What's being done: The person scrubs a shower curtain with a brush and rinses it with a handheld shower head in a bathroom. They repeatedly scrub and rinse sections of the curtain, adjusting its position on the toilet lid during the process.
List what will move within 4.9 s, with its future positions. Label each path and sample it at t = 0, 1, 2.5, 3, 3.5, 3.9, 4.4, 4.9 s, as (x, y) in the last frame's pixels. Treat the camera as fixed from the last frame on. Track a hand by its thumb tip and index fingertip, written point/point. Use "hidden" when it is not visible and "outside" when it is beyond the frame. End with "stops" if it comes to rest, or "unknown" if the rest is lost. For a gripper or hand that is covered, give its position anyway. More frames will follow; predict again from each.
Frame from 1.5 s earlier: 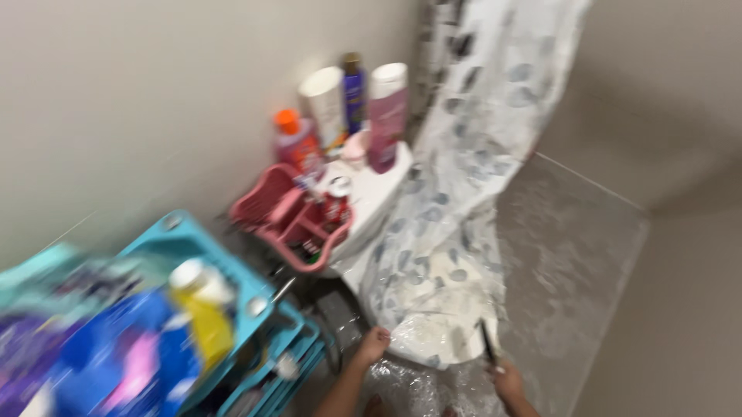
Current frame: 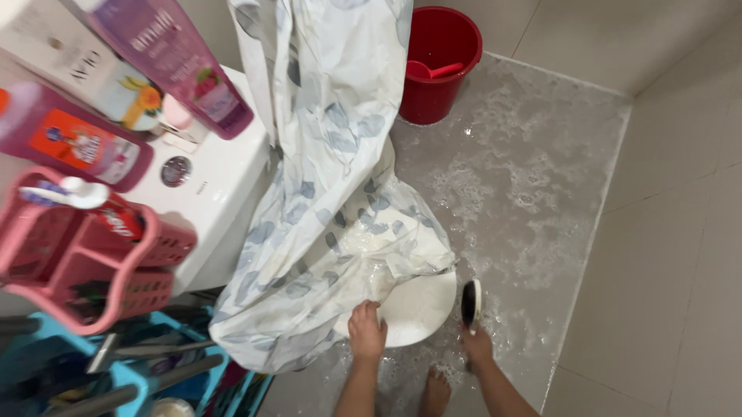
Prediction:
white leaf-patterned shower curtain: (330, 197) (301, 216) (322, 219) (342, 208) (338, 212) stops
cream scrub brush with black bristles: (472, 313) (491, 213) (496, 306) (411, 297) (407, 324) (426, 314) stops
left hand: (381, 320)/(376, 303) (187, 313)/(204, 313) (234, 397)/(235, 392) (304, 346)/(297, 348) (300, 346)/(296, 349) (306, 347)/(301, 341) (339, 365)/(333, 337) (340, 373)/(334, 340)
right hand: (457, 317)/(460, 321) (495, 240)/(497, 224) (485, 330)/(494, 322) (414, 305)/(412, 294) (400, 339)/(404, 338) (421, 323)/(424, 313) (420, 323)/(428, 307) (414, 324)/(430, 306)

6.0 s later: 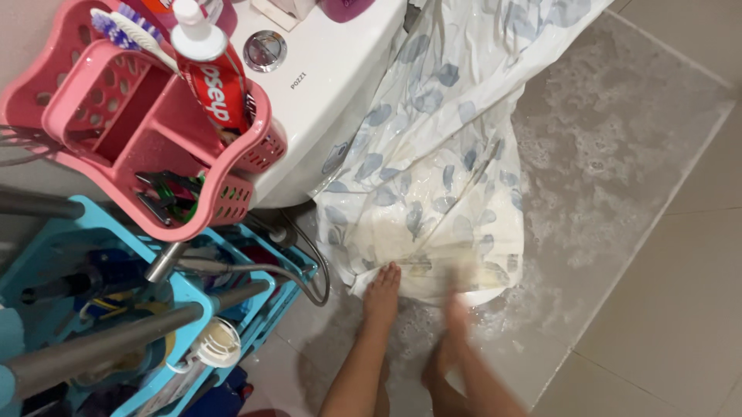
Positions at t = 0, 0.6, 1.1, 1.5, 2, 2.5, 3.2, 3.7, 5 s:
white leaf-patterned shower curtain: (438, 139) (434, 133) (437, 127) (450, 94) (416, 112) (419, 130) (410, 139) (407, 155) (419, 143)
cream scrub brush with black bristles: (460, 280) (475, 318) (601, 311) (563, 283) (522, 249) (528, 269) (502, 241) (483, 215) (519, 180)
left hand: (390, 286)/(397, 263) (393, 285)/(394, 269) (472, 251)/(473, 244) (358, 233)/(349, 224) (345, 289)/(322, 269) (437, 217)/(435, 216) (349, 320)/(342, 302) (393, 281)/(394, 281) (406, 283)/(408, 278)
right hand: (468, 278)/(464, 256) (465, 321)/(487, 309) (581, 311)/(579, 320) (547, 286)/(546, 291) (511, 260)/(511, 261) (518, 284)/(521, 282) (503, 262)/(513, 243) (482, 225)/(482, 220) (514, 194)/(525, 171)

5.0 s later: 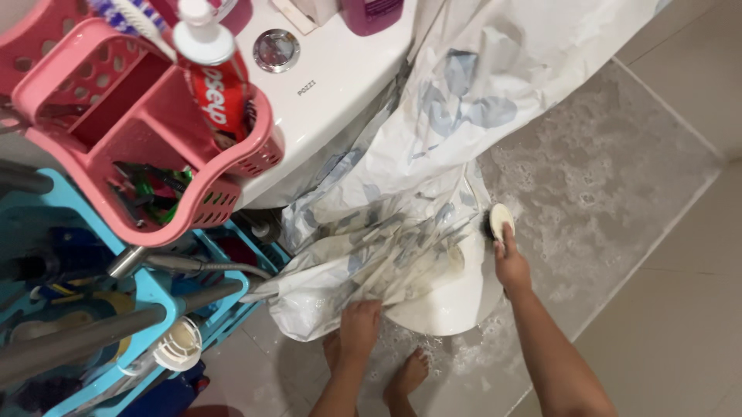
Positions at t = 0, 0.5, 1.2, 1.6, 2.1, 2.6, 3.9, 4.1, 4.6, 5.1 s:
white leaf-patterned shower curtain: (412, 174) (414, 174) (417, 179) (410, 181) (408, 177) (406, 175) (404, 174) (411, 165) (437, 160) (550, 190)
cream scrub brush with black bristles: (502, 228) (475, 209) (528, 259) (423, 275) (417, 288) (424, 289) (500, 369) outside (528, 322) (514, 352)
left hand: (374, 311)/(377, 307) (371, 323)/(370, 305) (356, 299)/(354, 301) (361, 289)/(346, 293) (366, 292)/(353, 279) (402, 314)/(379, 284) (413, 293)/(397, 283) (405, 321)/(401, 314) (263, 386)/(252, 369) (613, 409)/(556, 371)
right hand: (495, 241)/(509, 221) (478, 227)/(487, 211) (529, 274)/(534, 264) (433, 297)/(433, 287) (423, 300)/(426, 287) (425, 302)/(426, 287) (501, 373)/(504, 357) (514, 385)/(518, 378) (506, 324)/(508, 324) (462, 378)/(487, 352)

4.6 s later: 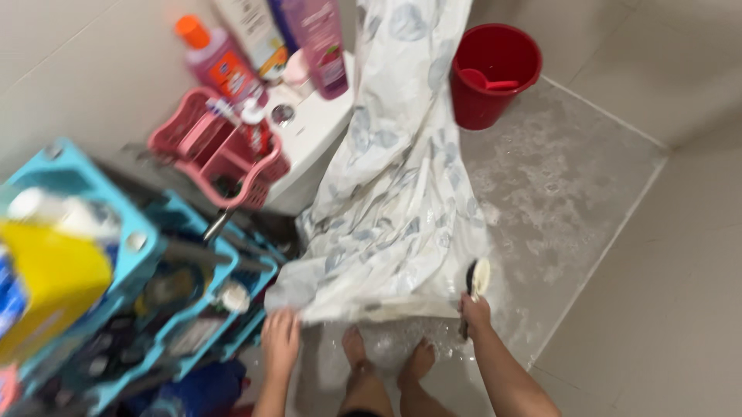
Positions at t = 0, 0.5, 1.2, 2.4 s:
white leaf-patterned shower curtain: (394, 180) (417, 174) (390, 188) (397, 196)
cream scrub brush with black bristles: (477, 285) (447, 286) (528, 242) (577, 146)
left hand: (298, 318)/(291, 308) (428, 246)/(411, 239) (394, 96)/(360, 84) (327, 135)/(323, 115)
right hand: (461, 287)/(464, 290) (417, 304)/(434, 290) (496, 256)/(507, 252) (548, 185)/(562, 163)

